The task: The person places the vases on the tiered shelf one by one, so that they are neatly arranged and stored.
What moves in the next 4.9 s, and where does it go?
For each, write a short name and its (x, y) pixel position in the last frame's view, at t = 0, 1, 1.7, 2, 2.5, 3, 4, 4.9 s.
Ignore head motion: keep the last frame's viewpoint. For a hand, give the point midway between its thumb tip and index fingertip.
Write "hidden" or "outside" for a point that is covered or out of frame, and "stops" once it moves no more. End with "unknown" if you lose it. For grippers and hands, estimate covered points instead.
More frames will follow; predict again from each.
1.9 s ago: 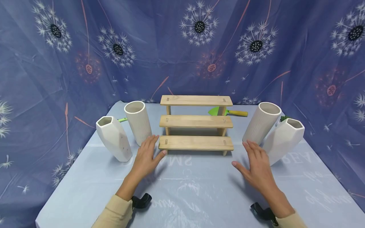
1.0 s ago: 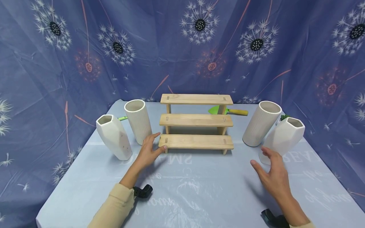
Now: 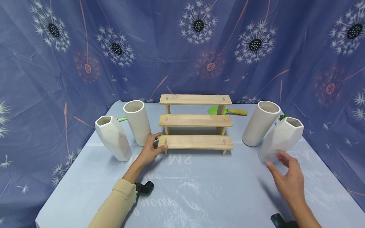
white faceted vase: (282, 139) (282, 140) (282, 139) (282, 139) (282, 140) (278, 140) (260, 133) (242, 125)
right hand: (277, 160) (282, 148) (279, 147) (279, 148) (279, 148) (275, 148) (256, 140) (238, 131)

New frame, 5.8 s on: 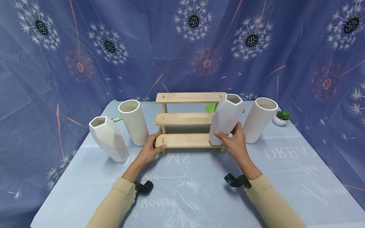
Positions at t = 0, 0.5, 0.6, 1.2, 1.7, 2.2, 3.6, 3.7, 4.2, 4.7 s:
white faceted vase: (225, 119) (220, 118) (220, 118) (215, 118) stops
right hand: (223, 126) (219, 124) (218, 124) (214, 123) (212, 123) (212, 124) (219, 128) (221, 130) (226, 134) (227, 136)

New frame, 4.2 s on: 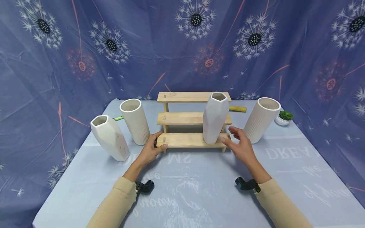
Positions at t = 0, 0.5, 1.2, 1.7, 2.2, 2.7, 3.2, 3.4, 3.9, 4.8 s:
left hand: (164, 139) (164, 139) (164, 139) (164, 139) (164, 139) (164, 139) (164, 139) (163, 139) (159, 142) (145, 149)

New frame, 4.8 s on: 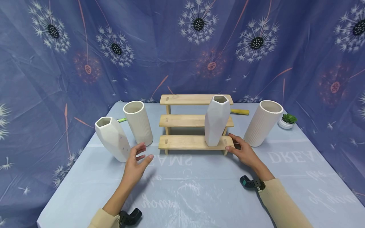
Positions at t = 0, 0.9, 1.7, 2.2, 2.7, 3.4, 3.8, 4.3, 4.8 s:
white faceted vase: (113, 139) (113, 139) (113, 139) (113, 139) (114, 139) (114, 139) (114, 139) (115, 139) (121, 138)
left hand: (148, 150) (124, 153) (109, 155) (108, 152) (111, 147) (114, 144) (114, 144) (116, 144) (123, 144)

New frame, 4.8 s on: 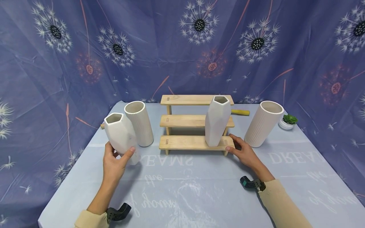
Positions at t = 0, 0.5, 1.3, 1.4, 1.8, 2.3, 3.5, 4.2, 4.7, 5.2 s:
white faceted vase: (122, 138) (135, 134) (161, 124) (164, 123) (170, 121) (177, 120) (180, 120) stops
left hand: (124, 144) (137, 141) (163, 129) (165, 129) (172, 126) (178, 124) (181, 124) (173, 130) (163, 136) (149, 138)

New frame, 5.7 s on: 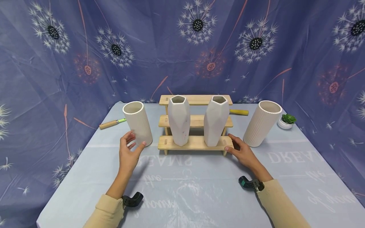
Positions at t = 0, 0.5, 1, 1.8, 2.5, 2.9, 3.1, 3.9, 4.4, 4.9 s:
white ribbed cylindrical vase: (138, 124) (138, 124) (138, 124) (138, 123) (137, 124) (136, 123) (135, 121) (130, 101) (135, 88) (147, 78)
left hand: (137, 137) (133, 134) (136, 131) (139, 130) (139, 130) (138, 130) (137, 128) (135, 109) (139, 96) (151, 87)

